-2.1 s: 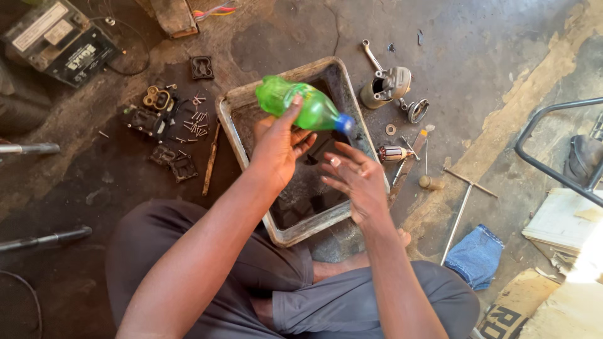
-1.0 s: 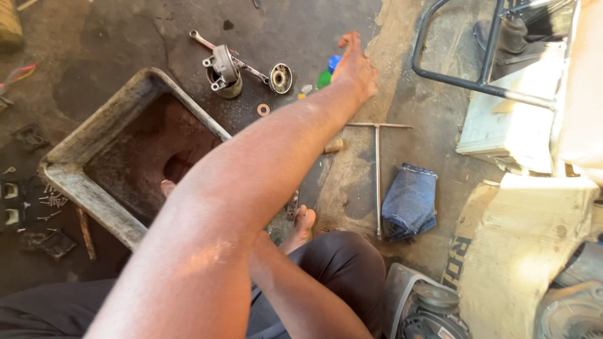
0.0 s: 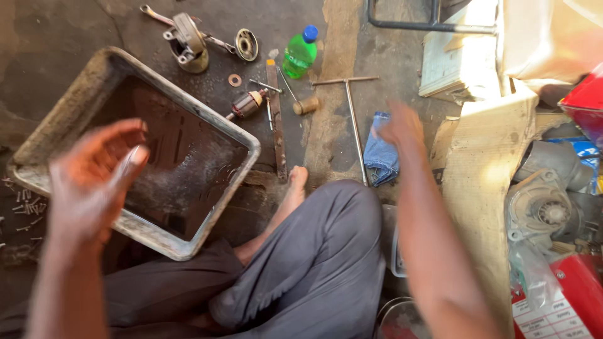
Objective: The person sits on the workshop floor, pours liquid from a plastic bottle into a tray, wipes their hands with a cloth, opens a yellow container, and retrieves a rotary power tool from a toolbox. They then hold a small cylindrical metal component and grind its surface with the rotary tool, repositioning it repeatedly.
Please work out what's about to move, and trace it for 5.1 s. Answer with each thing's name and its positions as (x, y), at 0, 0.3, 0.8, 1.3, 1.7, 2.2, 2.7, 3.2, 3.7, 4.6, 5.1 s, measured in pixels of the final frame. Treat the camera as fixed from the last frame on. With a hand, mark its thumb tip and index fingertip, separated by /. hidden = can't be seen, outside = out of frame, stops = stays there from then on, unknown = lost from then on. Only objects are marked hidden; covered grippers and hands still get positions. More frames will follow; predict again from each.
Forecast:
blue denim cloth: (381, 151) (392, 157) (234, 207) (278, 188) (272, 261) (262, 286) (264, 219) (212, 316) (209, 273) (253, 274) (243, 275)
left hand: (149, 150)/(139, 121) (133, 172)/(156, 142) (190, 197)/(259, 152) (177, 243)/(274, 201) (128, 237)/(198, 159) (148, 235)/(210, 163) (212, 219)/(288, 185) (291, 187)/(257, 154) (260, 202)/(279, 175) (278, 259)/(285, 244) (273, 262)/(292, 226)
right hand: (371, 127)/(385, 92) (397, 159)/(405, 134) (259, 194)/(253, 186) (292, 159)/(291, 157) (275, 251)/(258, 245) (291, 250)/(267, 227) (291, 225)/(281, 191) (259, 292)/(223, 254) (267, 259)/(235, 238) (281, 230)/(257, 217) (278, 264)/(253, 253)

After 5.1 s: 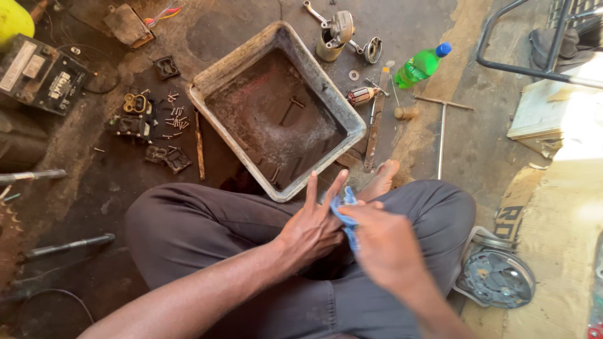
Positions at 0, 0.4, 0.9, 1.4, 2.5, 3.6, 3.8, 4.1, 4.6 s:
blue denim cloth: (347, 217) (356, 187) (349, 185) (352, 197) (353, 205) (359, 212) (339, 178) (358, 193) (358, 196)
left hand: (345, 233)/(374, 206) (354, 221)/(376, 191) (344, 211)/(360, 182) (346, 202)/(357, 179) (365, 190)/(352, 164) (360, 175)/(361, 199) (326, 148)/(343, 168) (374, 195)/(379, 185) (359, 174)/(367, 171)
right hand: (364, 226)/(346, 210) (352, 215)/(341, 196) (355, 219)/(343, 201) (356, 222)/(349, 197) (414, 212)/(348, 186) (396, 178)/(412, 144) (424, 176)/(436, 147) (438, 177)/(449, 150) (361, 149)/(358, 134)

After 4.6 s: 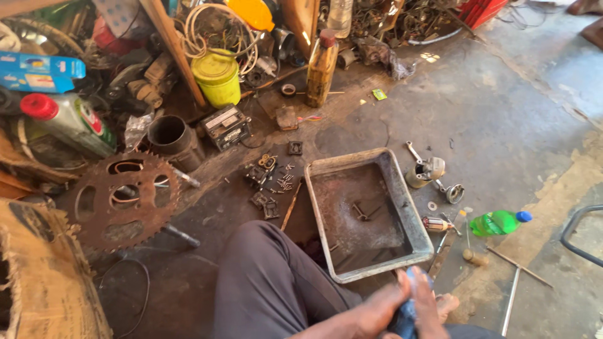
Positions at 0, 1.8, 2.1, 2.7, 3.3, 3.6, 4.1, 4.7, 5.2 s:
grey rectangular tray: (367, 215) (367, 215) (367, 215) (367, 215) (366, 203) (368, 186) (393, 77) (396, 116) (396, 116)
blue denim cloth: (407, 315) hidden (545, 336) outside stops
yellow plastic grease tub: (220, 87) (247, 179) (240, 198) (326, 199) (271, 179) (262, 179) (270, 202) (306, 228) (358, 252)
round yellow lid: (215, 66) (234, 150) (236, 171) (318, 175) (252, 165) (238, 166) (270, 182) (309, 207) (368, 244)
left hand: (415, 292)/(422, 294) (214, 164)/(207, 172) (217, 187)/(209, 190) (290, 190)/(286, 189) (234, 189)/(231, 186) (223, 192)/(221, 189) (251, 202)/(244, 198) (293, 219)/(282, 218) (355, 251)/(344, 245)

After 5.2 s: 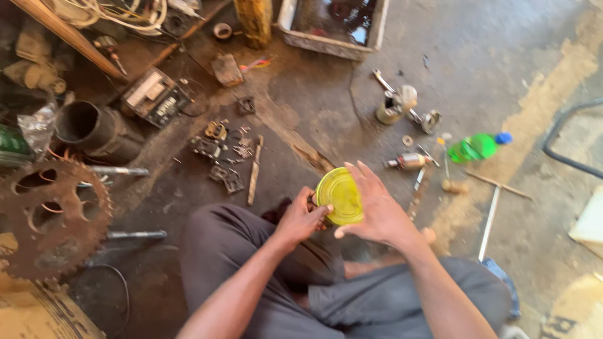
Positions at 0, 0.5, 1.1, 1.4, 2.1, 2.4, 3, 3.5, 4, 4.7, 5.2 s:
yellow plastic grease tub: (339, 200) (336, 203) (338, 200) (342, 198) (353, 199) (356, 200) (349, 208) (339, 237) (339, 239) (342, 246) (343, 247)
round yellow lid: (343, 196) (343, 200) (349, 196) (352, 196) (361, 197) (365, 198) (373, 211) (357, 245) (354, 254) (360, 262) (364, 263)
left hand: (331, 206)/(319, 201) (347, 231)/(338, 174) (347, 231)/(340, 169) (359, 238)/(346, 165) (360, 236)/(356, 167) (363, 236)/(359, 167) (345, 217)/(358, 183) (353, 220)/(366, 210) (354, 225)/(370, 218) (360, 237)/(376, 230) (359, 238)/(373, 230)
right hand: (337, 233)/(349, 163) (339, 229)/(348, 165) (342, 221)/(360, 168) (339, 219)/(366, 172) (346, 220)/(378, 184) (351, 220)/(382, 183) (357, 237)/(387, 186) (347, 274)/(370, 215) (344, 285)/(360, 224) (355, 255)/(371, 233) (386, 244)/(388, 229)

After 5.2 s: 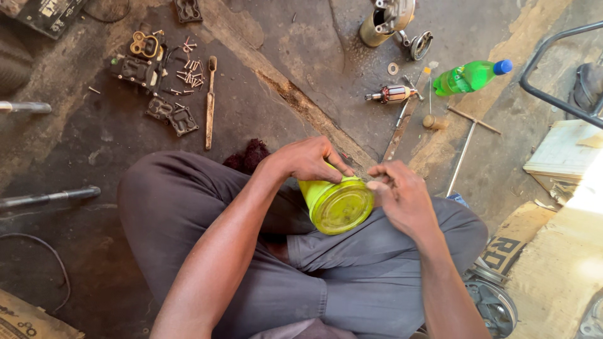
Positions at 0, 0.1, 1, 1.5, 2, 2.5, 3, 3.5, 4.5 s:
blue denim cloth: (458, 199) (458, 199) (458, 199) (458, 199) (458, 199) (458, 199) (458, 199) (452, 202) (510, 259)
yellow plastic grease tub: (320, 191) (320, 191) (334, 187) (336, 186) (337, 199) (339, 176) (331, 169) (473, 147) (460, 164)
round yellow lid: (342, 207) (342, 207) (334, 211) (333, 214) (335, 244) (387, 226) (502, 171) (481, 189) hidden
left hand: (338, 182)/(352, 172) (337, 181)/(351, 172) (343, 183)/(342, 178) (344, 187)/(346, 182) (350, 171)/(353, 167) (335, 142)/(331, 139) (312, 157)/(310, 138) (454, 138)/(444, 123) (517, 212)/(515, 169)
right hand: (366, 187)/(369, 172) (374, 185)/(369, 176) (350, 208)/(365, 191) (353, 211)/(366, 197) (365, 256)/(370, 247) (425, 252)/(431, 250) (501, 177)/(521, 175) (445, 203)/(454, 205) (515, 254)/(525, 219)

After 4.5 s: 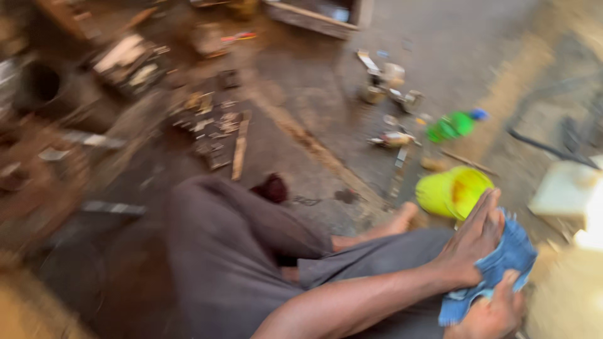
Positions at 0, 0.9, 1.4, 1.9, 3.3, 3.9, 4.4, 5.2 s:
right hand: (507, 267)/(513, 236) (99, 261)/(39, 225) (140, 327)/(102, 320) outside/(93, 338) outside/(91, 337) outside/(91, 332) outside/(94, 328) outside

